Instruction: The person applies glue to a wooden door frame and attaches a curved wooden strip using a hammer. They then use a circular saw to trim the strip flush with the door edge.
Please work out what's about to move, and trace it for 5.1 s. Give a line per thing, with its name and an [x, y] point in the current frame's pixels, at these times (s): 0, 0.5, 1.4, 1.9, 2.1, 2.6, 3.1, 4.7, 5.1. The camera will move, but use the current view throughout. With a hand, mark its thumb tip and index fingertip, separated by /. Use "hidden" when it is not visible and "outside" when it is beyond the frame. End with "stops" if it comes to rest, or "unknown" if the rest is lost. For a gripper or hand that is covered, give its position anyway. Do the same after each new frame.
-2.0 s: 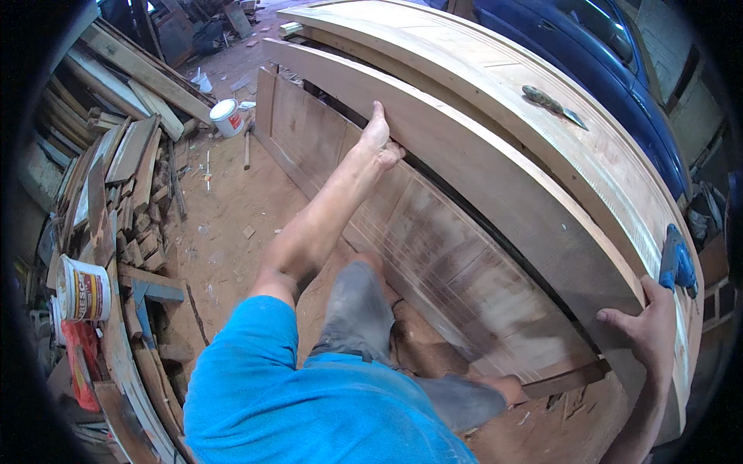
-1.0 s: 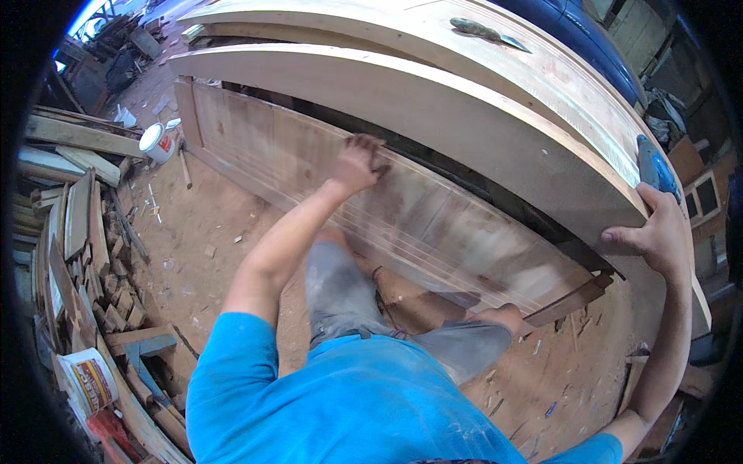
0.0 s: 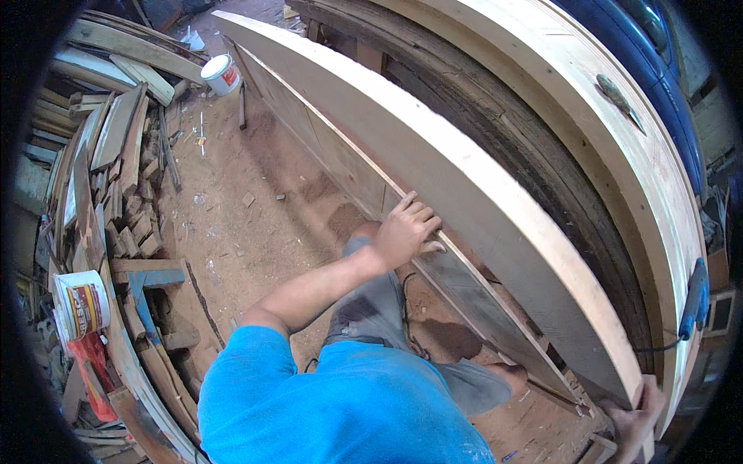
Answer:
long pale wooden plank (door stile): [464, 186] [437, 262] [472, 263] [468, 248] [469, 251] [431, 250] [403, 175] [423, 164] [406, 169]
partly assembled wooden panel door: [389, 220] [414, 247] [451, 286] [487, 326] [474, 312] [460, 290] [392, 228] [401, 175] [368, 150]
left hand: [437, 246]/[434, 224] [417, 252]/[414, 234] [388, 221]/[386, 207] [444, 257]/[480, 221] [435, 249]/[453, 217] [491, 272]/[455, 243] [517, 279]/[478, 248] [526, 226]/[523, 206] [367, 200]/[357, 206]
right hand: [605, 411]/[636, 383] [557, 394]/[584, 380] [537, 361]/[560, 352] [532, 354]/[553, 346] [594, 369]/[588, 370] [608, 399]/[619, 396] [608, 389]/[620, 391] [536, 272]/[563, 257] [507, 263]/[523, 244]

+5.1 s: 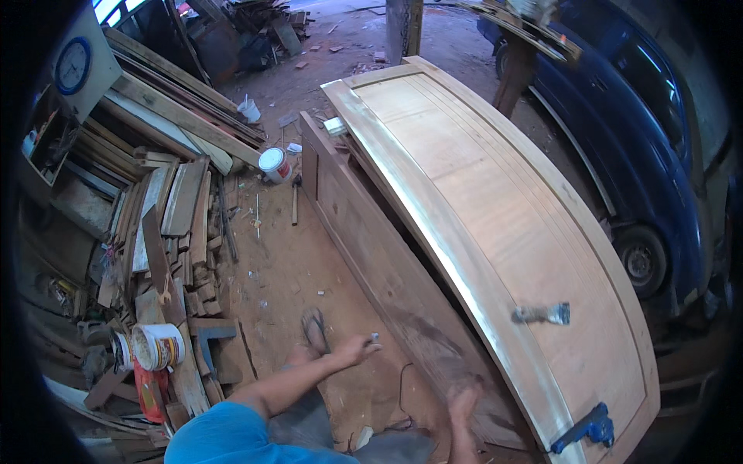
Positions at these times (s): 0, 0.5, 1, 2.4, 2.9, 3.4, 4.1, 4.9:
long pale wooden plank (door stile): [420, 290] [385, 210] [385, 210] [385, 210] [385, 210] [493, 370] [497, 384] [475, 418]
partly assembled wooden panel door: [389, 296] [411, 305] [411, 305] [411, 305] [411, 305] [411, 305] [458, 404] [439, 422]
hatchet with wooden handle: [295, 200] [295, 200] [297, 198] [350, 409] outside outside outside outside
left hand: [379, 348]/[374, 346] [303, 236]/[298, 239] [302, 222]/[294, 220] [287, 416]/[298, 396] [409, 424]/[418, 404] [495, 390]/[509, 368] [500, 397]/[510, 372] [468, 431]/[482, 408]
right hand: [456, 385]/[470, 375] [395, 155]/[412, 145] [398, 147]/[419, 143] [363, 394]/[358, 397] outside outside [452, 463]/[451, 460] outside

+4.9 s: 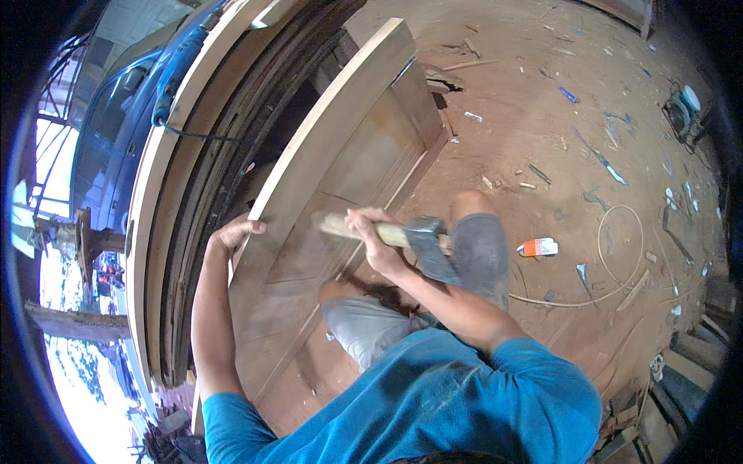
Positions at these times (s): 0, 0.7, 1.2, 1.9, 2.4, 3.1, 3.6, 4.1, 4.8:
long pale wooden plank (door stile): [265, 226] [279, 233] [281, 218] [276, 219] [272, 225] [264, 225] [259, 231] [261, 229] [272, 242]
partly assembled wooden panel door: [302, 267] [321, 263] [326, 250] [316, 249] [319, 247] [313, 242] [307, 248] [306, 245] [316, 258]
hatchet with wooden handle: [389, 234] [415, 121] [403, 33] [412, 34] [485, 40] [455, 57] [456, 52] [464, 47] [417, 3]
left hand: [264, 232]/[272, 215] [271, 240]/[274, 224] [269, 239]/[274, 225] [267, 240]/[271, 225] [264, 244]/[273, 228] [257, 252]/[268, 235] [252, 253]/[265, 239] [255, 250]/[266, 234] [263, 256]/[273, 231]
right hand: [361, 219]/[359, 224] [382, 117]/[399, 114] [379, 36]/[399, 35] [398, 45]/[420, 40] [458, 42]/[469, 43] [448, 68]/[451, 67] [449, 65]/[451, 61] [456, 59]/[459, 55] [425, 22]/[422, 7]

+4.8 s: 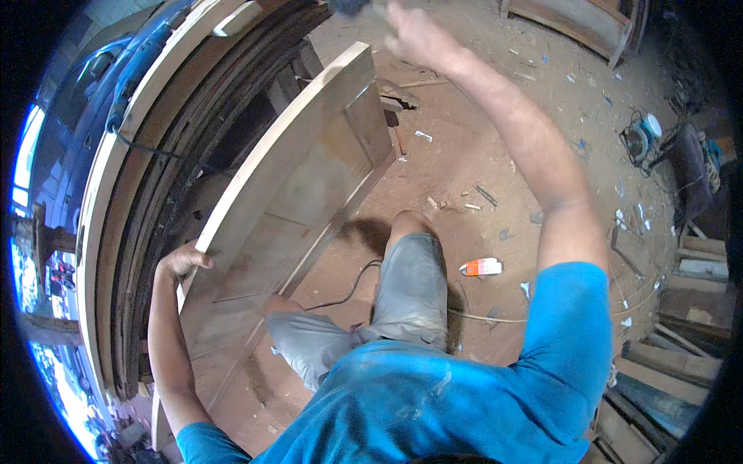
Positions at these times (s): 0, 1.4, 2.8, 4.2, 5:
long pale wooden plank (door stile): [218, 249] [177, 324] [180, 352] [182, 346] [157, 312]
partly assembled wooden panel door: [261, 267] [215, 342] [206, 370] [209, 367] [211, 326]
hatchet with wooden handle: [389, 21] [279, 160] [115, 402] [138, 393] [103, 337]
left hand: [209, 270]/[219, 243] [214, 269]/[201, 271] [205, 310]/[190, 303] [204, 297]/[188, 294] [168, 262]/[166, 257]
right hand: [393, 41]/[392, 25] [275, 171]/[258, 148] [121, 410]/[120, 396] [144, 397]/[140, 381] [113, 342]/[108, 332]

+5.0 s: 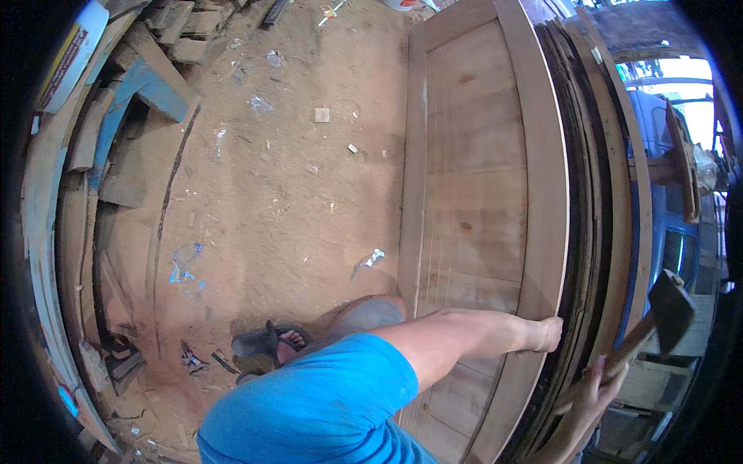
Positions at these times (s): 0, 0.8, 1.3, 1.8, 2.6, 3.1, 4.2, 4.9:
long pale wooden plank (door stile): [546, 238] [533, 238] [545, 265] [531, 262] [532, 257] [529, 246] [513, 346] [504, 383]
partly assembled wooden panel door: [470, 249] [462, 259] [489, 277] [483, 277] [482, 272] [472, 261] [472, 352] [473, 388]
hatchet with wooden handle: [621, 354] [528, 225] [491, 379] [472, 308] [538, 337] [544, 339] [466, 424] outside
left hand: [537, 348]/[540, 344] [517, 348]/[531, 343] [518, 245]/[565, 257] [504, 239]/[556, 254] [512, 222]/[556, 232] [522, 218]/[555, 232] [500, 301]/[546, 306] [490, 355]/[529, 374]
right hand: [608, 357]/[612, 353] [524, 235]/[533, 247] [478, 386]/[483, 381] [461, 318]/[470, 319] [537, 328]/[526, 341] [549, 327]/[533, 336] [465, 428]/[448, 427] outside/[489, 462]

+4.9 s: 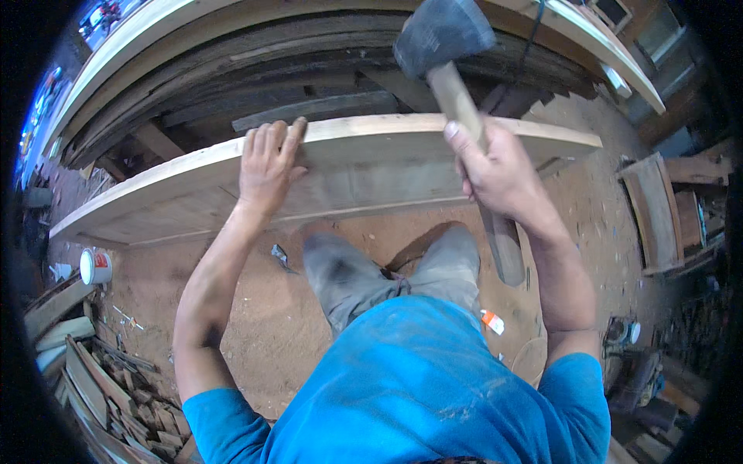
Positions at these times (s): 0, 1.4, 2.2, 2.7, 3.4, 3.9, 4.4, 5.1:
long pale wooden plank (door stile): [331, 139] [412, 142] [246, 172] [168, 196] [90, 223] [69, 215] [64, 205] [62, 217]
partly assembled wooden panel door: [337, 186] [417, 188] [279, 203] [175, 220] hidden hidden [66, 216] [68, 237]
hatchet with wooden handle: [467, 125] [599, 183] [599, 184] [521, 323] [105, 275] [47, 253] [54, 212] [65, 221]
left hand: [296, 170]/[300, 118] [388, 159]/[377, 128] [293, 178]/[267, 144] [149, 209]/[145, 192] [75, 240]/[75, 229] [64, 241]/[65, 229] [63, 226]/[61, 217] [63, 223]/[62, 212]
right hand: [450, 129]/[458, 150] [593, 175]/[590, 188] [590, 174]/[589, 193] [515, 332]/[532, 342] [96, 289]/[111, 290] [43, 262]/[50, 260] [50, 220]/[58, 214] [62, 227]/[69, 227]

